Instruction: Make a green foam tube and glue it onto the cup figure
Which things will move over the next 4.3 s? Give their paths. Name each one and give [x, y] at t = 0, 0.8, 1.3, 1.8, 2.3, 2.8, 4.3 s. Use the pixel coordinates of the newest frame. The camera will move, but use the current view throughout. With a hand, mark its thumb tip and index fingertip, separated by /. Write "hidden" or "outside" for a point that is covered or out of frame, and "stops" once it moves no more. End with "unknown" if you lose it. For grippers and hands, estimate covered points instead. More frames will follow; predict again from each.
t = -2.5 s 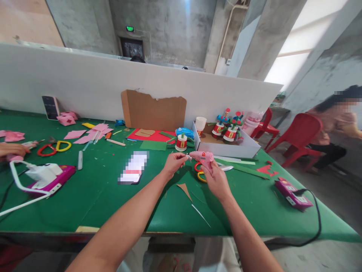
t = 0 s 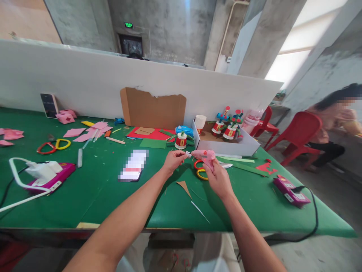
pink hot glue gun: [208, 155] [216, 156] [245, 177] stops
left hand: [190, 155]/[189, 157] [189, 154]/[188, 155] [188, 153]/[187, 155] [187, 150]/[185, 151] [186, 149]/[184, 151] [188, 151]/[187, 156] [179, 154]/[187, 152]
right hand: [205, 164]/[205, 158] [211, 165]/[212, 162] [240, 180]/[244, 188] [205, 149]/[202, 152] [187, 150]/[189, 150] [186, 151]/[186, 150] [185, 153]/[185, 157]

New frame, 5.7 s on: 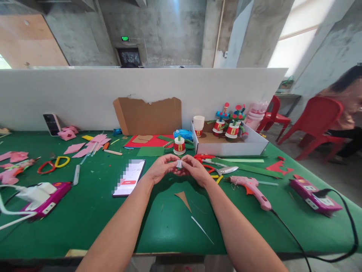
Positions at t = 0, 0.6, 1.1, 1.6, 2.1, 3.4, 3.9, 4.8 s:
small white rolled tube: [179, 164] [179, 166] [179, 166] [181, 165] [179, 155] [182, 156] stops

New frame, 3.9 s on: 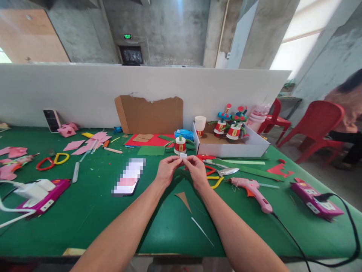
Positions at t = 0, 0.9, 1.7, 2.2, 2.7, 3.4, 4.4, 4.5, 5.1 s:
right hand: [183, 158]/[184, 161] [184, 159]/[187, 161] [184, 159]/[186, 161] [184, 159]/[187, 161] [184, 159]/[186, 161] [183, 159]/[185, 162] [186, 156]/[185, 153] stops

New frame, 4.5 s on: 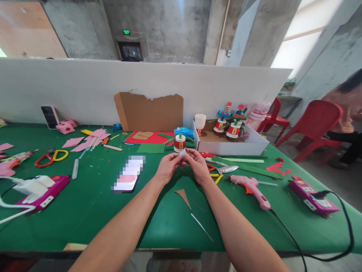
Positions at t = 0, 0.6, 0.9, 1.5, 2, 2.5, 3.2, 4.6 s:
small white rolled tube: [183, 153] [183, 155] [184, 155] [190, 152] [191, 152] [189, 153] [184, 153] [183, 157]
left hand: [185, 155]/[183, 157] [184, 155]/[183, 157] [184, 155]/[184, 157] [180, 158]/[179, 157] [174, 155]/[177, 156] [176, 149]/[177, 154] [180, 152]/[180, 154] [184, 156]/[181, 158]
right hand: [185, 154]/[185, 149] [183, 156]/[183, 150] [183, 155]/[184, 150] [192, 149]/[189, 151] [192, 149]/[191, 153] [189, 153]/[190, 152] [182, 157]/[186, 152] [187, 151]/[188, 157]

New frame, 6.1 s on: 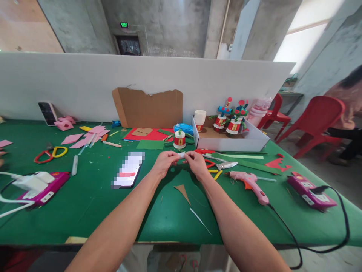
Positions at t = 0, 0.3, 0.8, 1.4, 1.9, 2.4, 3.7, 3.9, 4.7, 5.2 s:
small white rolled tube: [182, 155] [181, 155] [180, 158] [181, 160] [182, 157] [183, 148] stops
left hand: [183, 156]/[180, 157] [182, 156]/[180, 158] [181, 159]/[179, 160] [181, 160]/[183, 157] [186, 158]/[183, 155] [185, 152]/[183, 152] [184, 151]/[183, 153] [183, 152]/[182, 152] [183, 150]/[180, 148] [183, 149]/[179, 153]
right hand: [182, 154]/[183, 157] [183, 154]/[183, 157] [180, 159]/[183, 161] [181, 162]/[182, 164] [182, 154]/[186, 154] [184, 151]/[182, 150] [183, 151]/[184, 152] [183, 151]/[182, 151] stops

